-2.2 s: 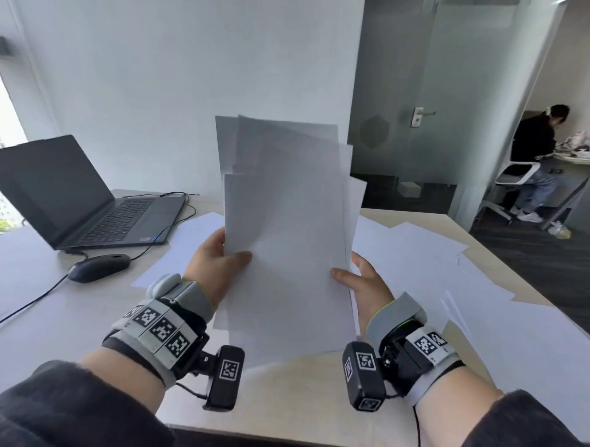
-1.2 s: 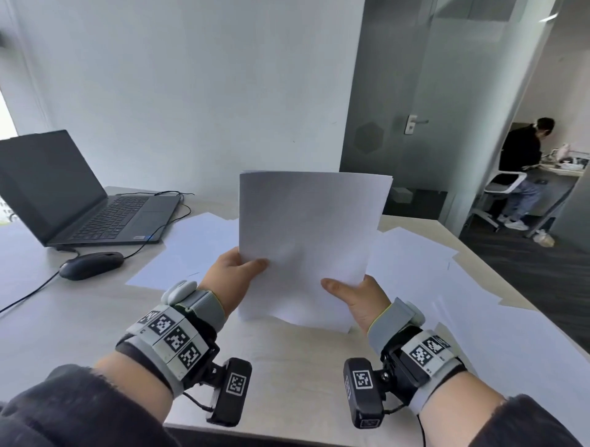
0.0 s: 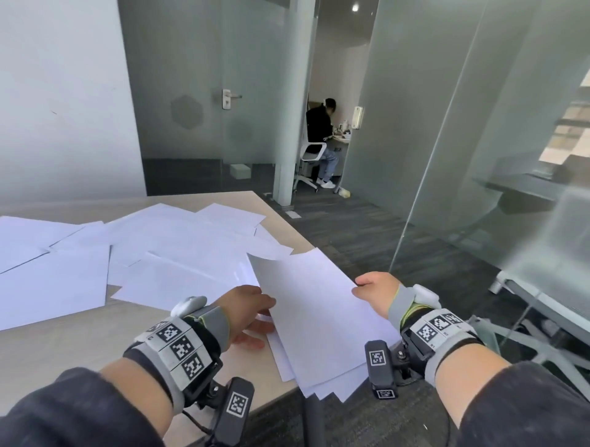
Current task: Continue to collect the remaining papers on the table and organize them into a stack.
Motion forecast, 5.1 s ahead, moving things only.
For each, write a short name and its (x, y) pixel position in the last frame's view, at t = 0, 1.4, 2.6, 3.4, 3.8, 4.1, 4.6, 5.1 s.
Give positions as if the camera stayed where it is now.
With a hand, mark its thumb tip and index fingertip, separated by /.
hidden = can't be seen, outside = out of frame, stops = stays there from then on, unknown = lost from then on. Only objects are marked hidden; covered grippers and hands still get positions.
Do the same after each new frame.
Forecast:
stack of white paper sheets: (318, 315) (319, 319) (315, 305) (234, 270) stops
stack of white paper sheets: (46, 272) (46, 272) (46, 272) (46, 272) (46, 272) (46, 272) outside outside
left hand: (273, 303)/(273, 300) (285, 303)/(273, 297) (277, 301)/(270, 301) (119, 287)/(125, 289) (21, 310)/(30, 307) outside outside outside
right hand: (355, 291)/(357, 286) (354, 314)/(358, 299) (310, 391)/(286, 352) (164, 302)/(167, 311) (88, 303)/(83, 305) (40, 307)/(40, 297) (24, 317)/(43, 290) (10, 332)/(38, 295)

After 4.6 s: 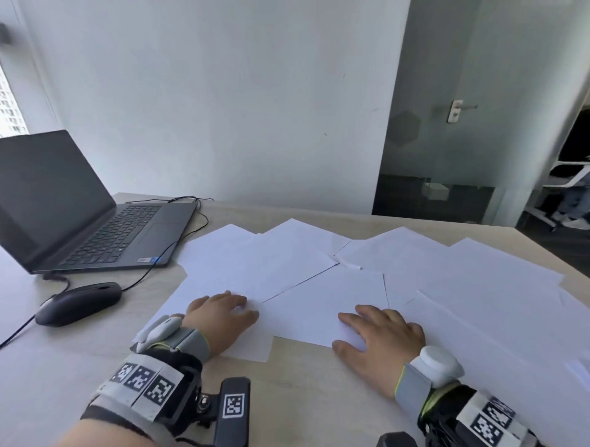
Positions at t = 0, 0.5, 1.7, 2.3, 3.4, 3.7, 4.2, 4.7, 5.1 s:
stack of white paper sheets: (272, 286) (274, 292) (262, 291) (257, 302) (265, 314) (264, 313) (257, 307) (246, 323) (272, 313)
left hand: (253, 305)/(249, 295) (231, 294)/(198, 281) (200, 302)/(180, 284) (204, 338)/(180, 283) (240, 322)/(188, 305) (229, 321)/(185, 302) (203, 306)/(190, 303) (189, 343)/(176, 340) (224, 341)/(187, 328)
right hand: (335, 337)/(339, 308) (328, 351)/(336, 312) (331, 358)/(330, 318) (336, 340)/(334, 322) (332, 363)/(338, 317) (332, 365)/(338, 319) (334, 359)/(342, 317) (339, 365)/(349, 323) (340, 356)/(359, 336)

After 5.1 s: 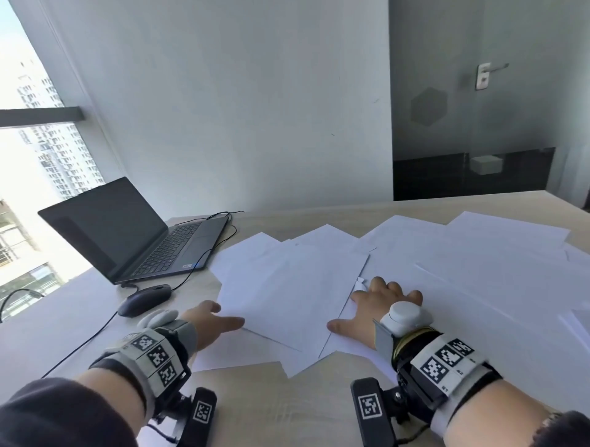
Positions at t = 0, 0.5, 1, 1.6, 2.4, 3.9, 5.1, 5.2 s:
stack of white paper sheets: (290, 300) (295, 299) (287, 299) (289, 296) (291, 297) (287, 317) (373, 311) (371, 315)
left hand: (241, 319)/(217, 313) (253, 314)/(233, 318) (250, 299)/(214, 304) (251, 295)/(222, 304) (240, 282)/(239, 290) (216, 340)/(223, 338) (306, 311)/(311, 304) (306, 311)/(311, 305)
right hand: (328, 322)/(353, 308) (322, 328)/(332, 307) (321, 342)/(321, 313) (319, 341)/(320, 314) (319, 333)/(322, 318) (376, 252)/(372, 267) (479, 252)/(471, 273) (449, 262)/(452, 277)

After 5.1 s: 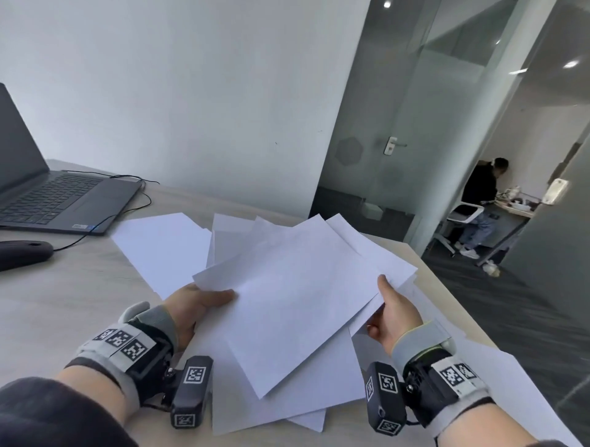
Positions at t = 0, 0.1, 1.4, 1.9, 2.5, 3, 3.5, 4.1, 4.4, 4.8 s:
stack of white paper sheets: (290, 309) (288, 312) (302, 299) (303, 298) (312, 315) (300, 329) (300, 319) (279, 329) (275, 325) (309, 253)
left hand: (232, 300)/(236, 295) (233, 300)/(235, 295) (216, 294)/(233, 298) (238, 314)/(261, 312) (220, 280)/(232, 291) (228, 293)/(239, 292) (218, 284)/(229, 280) (220, 266)/(232, 270) (237, 295)/(240, 267) (263, 251)/(263, 235)
right hand: (375, 277)/(366, 291) (355, 280)/(353, 292) (339, 320)/(326, 327) (321, 319)/(310, 320) (346, 327)/(338, 326) (342, 318)/(336, 310) (366, 305)/(361, 298) (319, 310)/(312, 302) (316, 305)/(315, 289) (344, 283)/(339, 274)

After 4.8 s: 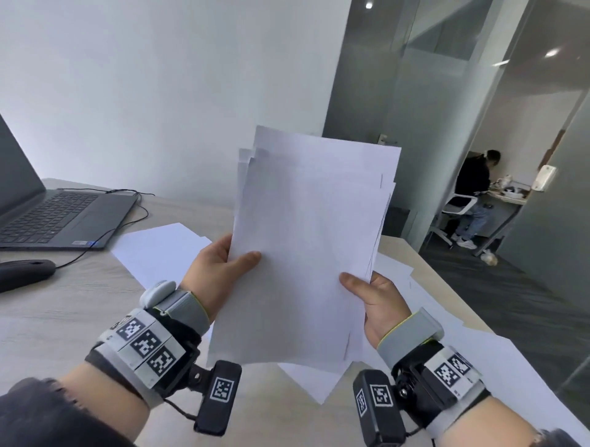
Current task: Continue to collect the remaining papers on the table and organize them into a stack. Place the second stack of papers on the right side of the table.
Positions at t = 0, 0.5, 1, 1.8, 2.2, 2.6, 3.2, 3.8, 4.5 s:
stack of white paper sheets: (304, 253) (314, 279) (318, 279) (473, 366) (531, 433) (540, 439) (466, 358) stops
loose white paper sheets: (410, 290) (410, 290) (410, 290) (410, 290) (410, 290) (410, 290) (410, 290) (298, 301) (259, 291)
left hand: (260, 254)/(259, 239) (274, 275)/(267, 262) (287, 290)/(279, 276) (416, 357)/(415, 330) (478, 402)/(462, 402) (476, 390)/(468, 386) (401, 335)/(404, 336) (290, 288)/(296, 290) (228, 291)/(225, 287)
right hand: (340, 279)/(335, 271) (347, 295)/(343, 287) (339, 303)/(339, 299) (520, 378)/(513, 358) (577, 430)/(573, 423) (560, 404)/(556, 404) (493, 364)/(487, 354) (332, 321)/(347, 303) (265, 312)/(284, 286)

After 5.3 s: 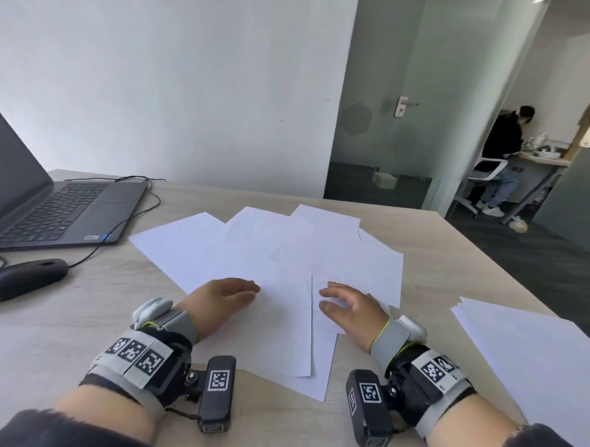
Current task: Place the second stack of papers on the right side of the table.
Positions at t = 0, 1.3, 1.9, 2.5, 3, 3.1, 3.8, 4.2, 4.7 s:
loose white paper sheets: (281, 281) (293, 283) (289, 287) (288, 294) (290, 296) (289, 295) (296, 302) stops
left hand: (254, 294)/(260, 291) (273, 325)/(225, 285) (260, 327)/(214, 283) (245, 298)/(218, 304) (233, 304)/(228, 299) (230, 303)/(228, 298) (234, 318)/(232, 314) (255, 308)/(238, 304) (250, 323)/(231, 284)
right hand: (317, 302)/(316, 296) (345, 299)/(345, 292) (322, 311)/(321, 310) (335, 311)/(333, 299) (343, 303)/(343, 289) (334, 309)/(334, 295) (346, 308)/(355, 292) (333, 314)/(335, 324) (318, 326)/(307, 325)

